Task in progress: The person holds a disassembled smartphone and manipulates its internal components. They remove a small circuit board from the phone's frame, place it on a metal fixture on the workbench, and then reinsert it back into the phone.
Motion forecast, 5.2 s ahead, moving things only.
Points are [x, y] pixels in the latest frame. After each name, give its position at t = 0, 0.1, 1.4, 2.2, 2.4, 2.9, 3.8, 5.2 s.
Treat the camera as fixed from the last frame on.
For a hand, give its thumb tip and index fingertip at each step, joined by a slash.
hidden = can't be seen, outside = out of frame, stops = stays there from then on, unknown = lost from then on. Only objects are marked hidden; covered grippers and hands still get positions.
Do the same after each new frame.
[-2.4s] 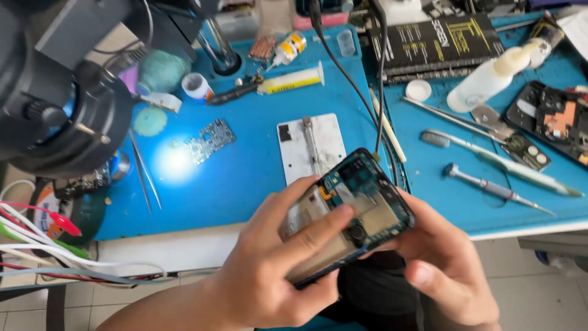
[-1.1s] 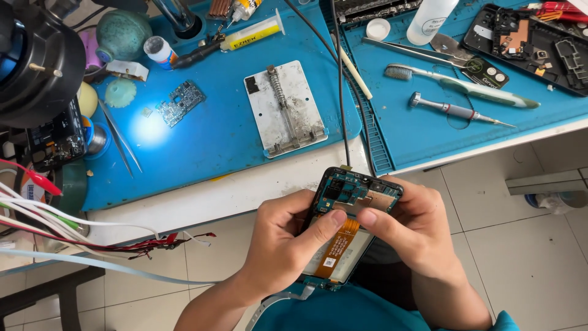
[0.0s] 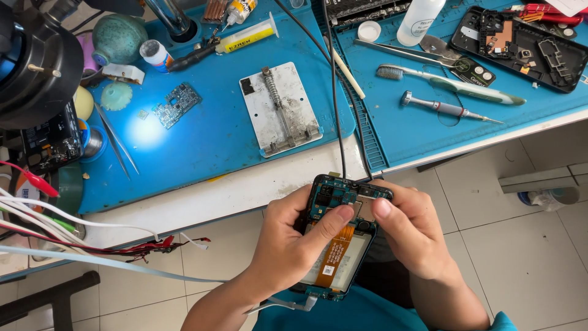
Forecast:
opened black smartphone: [340, 239] [340, 239] [347, 233] [331, 221] [328, 217] [330, 217] [326, 207] [323, 282]
teal phone motherboard with metal shield: [347, 200] [348, 200] [351, 194] [333, 182] [330, 181] [333, 181] [332, 186] [331, 272]
light blue charging cable: [119, 265] [120, 265] [123, 266] [123, 271] [121, 272] [119, 272] [120, 276] outside
left hand: [348, 211]/[354, 200] [348, 211]/[355, 199] [335, 213]/[339, 218] [317, 206]/[303, 227] [317, 206]/[310, 225] [309, 205]/[307, 229] [312, 215]/[316, 226] [300, 316]/[315, 292]
right hand: [379, 201]/[382, 226] [377, 198]/[384, 226] [367, 196]/[360, 209] [351, 221]/[353, 204] [340, 219]/[341, 204] [340, 218]/[336, 207] [325, 222]/[327, 213] [310, 301]/[313, 297]

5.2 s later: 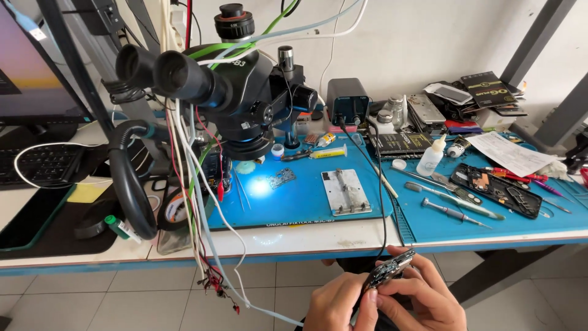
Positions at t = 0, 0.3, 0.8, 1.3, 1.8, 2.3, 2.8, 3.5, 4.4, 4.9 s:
opened black smartphone: [384, 276] [386, 288] [381, 290] [369, 284] [360, 280] [363, 281] [370, 275] [319, 275] [292, 267] [321, 271]
teal phone motherboard with metal shield: [390, 268] [392, 279] [386, 281] [375, 277] [365, 273] [369, 274] [376, 265] hidden hidden [316, 236]
light blue charging cable: [225, 280] [217, 282] [214, 287] [210, 285] [204, 289] [218, 283] [238, 263] [239, 259] [220, 233] [222, 261]
left hand: [371, 287]/[379, 280] [371, 300]/[381, 288] [364, 303]/[373, 294] [353, 299]/[361, 289] [344, 295]/[351, 283] [348, 293]/[357, 286] [356, 285]/[362, 290] [317, 241]/[327, 249] [291, 249]/[304, 258] [307, 243]/[322, 243]
right hand: [370, 300]/[374, 293] [373, 312]/[375, 302] [368, 314]/[370, 306] [358, 309]/[360, 302] [349, 304]/[350, 296] [352, 303]/[355, 296] [366, 294]/[367, 286] [398, 305]/[396, 289] [380, 311]/[375, 299] [391, 301]/[391, 290]

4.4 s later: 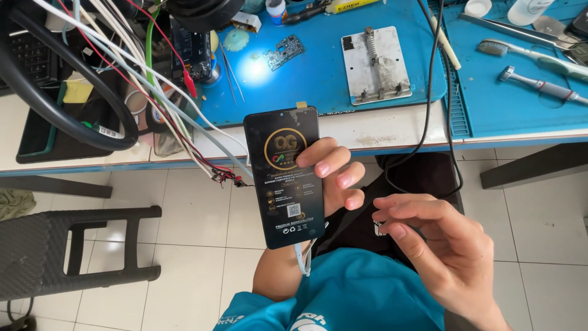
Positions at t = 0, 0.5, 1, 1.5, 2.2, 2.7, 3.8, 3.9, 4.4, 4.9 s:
opened black smartphone: [285, 177] [327, 176] [311, 136] [310, 147] [302, 139] [356, 147] [424, 143] [426, 144] [424, 160] [427, 149]
teal phone motherboard with metal shield: hidden [322, 134] [276, 104] [270, 120] [266, 112] [352, 112] [429, 119] [433, 121] [425, 129] [433, 135]
light blue charging cable: [202, 133] [213, 165] [238, 190] [224, 171] [225, 152] [220, 150] stops
left hand: [284, 154]/[300, 166] [309, 143]/[331, 142] [270, 140]/[282, 130] [266, 151]/[279, 142] [263, 144]/[278, 153] [333, 136]/[344, 142] [408, 143]/[424, 145] [409, 144]/[427, 146] [402, 151]/[417, 154] [416, 160]/[425, 147]
right hand: [395, 229]/[391, 215] [412, 221]/[415, 207] [360, 216]/[370, 199] [361, 198]/[368, 190] [358, 190]/[359, 177] unknown

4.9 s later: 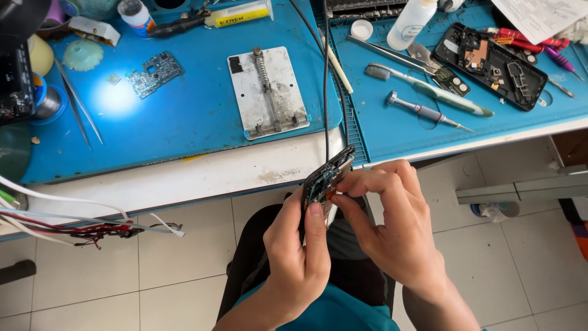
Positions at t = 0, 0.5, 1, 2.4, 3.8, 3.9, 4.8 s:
opened black smartphone: [323, 193] [315, 202] [308, 202] [327, 210] [322, 219] stops
teal phone motherboard with metal shield: [328, 177] [316, 177] [303, 171] [327, 187] [319, 184] stops
left hand: [314, 209]/[323, 188] [294, 205]/[307, 212] [284, 203]/[300, 200] [305, 218]/[320, 214] [296, 209]/[315, 204] [297, 209]/[316, 196] [299, 214]/[316, 209]
right hand: [337, 196]/[354, 192] [329, 207]/[343, 201] [356, 197]/[375, 190] [353, 194]/[361, 185] [359, 200]/[362, 200] [360, 198]/[361, 197] [354, 192]/[354, 175]

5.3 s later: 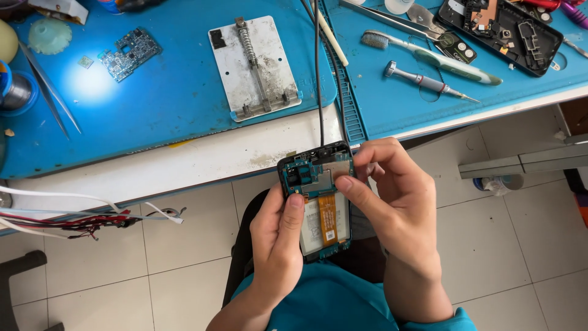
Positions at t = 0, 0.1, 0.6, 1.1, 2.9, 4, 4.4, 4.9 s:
opened black smartphone: [319, 202] [319, 204] [318, 207] [295, 191] [279, 254] hidden hidden hidden
teal phone motherboard with metal shield: [319, 176] [319, 178] [366, 151] [380, 105] [381, 106] [379, 102] [379, 101] [373, 112]
left hand: [296, 201]/[315, 187] [296, 199]/[316, 181] [307, 210]/[315, 182] [281, 193]/[288, 163] [459, 276]/[434, 246] unknown
right hand: [342, 180]/[355, 165] [342, 185]/[357, 169] [389, 158]/[396, 141] [388, 124]/[384, 124] [408, 124]/[391, 107] [414, 125]/[400, 95] [393, 101]/[382, 77] [375, 118]/[369, 84]

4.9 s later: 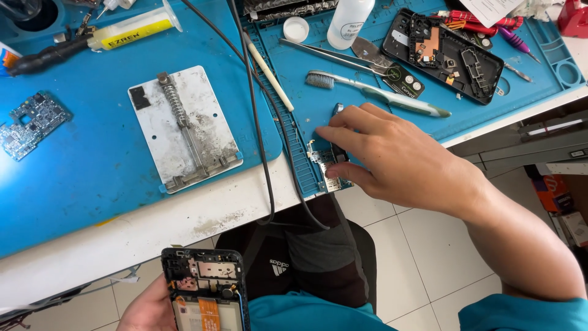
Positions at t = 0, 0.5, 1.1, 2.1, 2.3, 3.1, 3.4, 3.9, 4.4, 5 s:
opened black smartphone: hidden [204, 284] [134, 96] [130, 90] [130, 89] [134, 90] [128, 86] [128, 80] [133, 80] [135, 82]
teal phone motherboard with metal shield: [327, 165] [333, 167] [214, 12] [250, 64] [250, 67] [254, 76] [254, 77] [251, 80] stops
right hand: [329, 173]/[320, 135] [329, 159]/[325, 151] [247, 31]/outside [270, 71]/[270, 37] [270, 72]/[270, 39] [275, 81]/[270, 44] [273, 79]/[265, 45] [266, 82]/[257, 46] [268, 83]/[263, 49] [274, 90]/[275, 54]

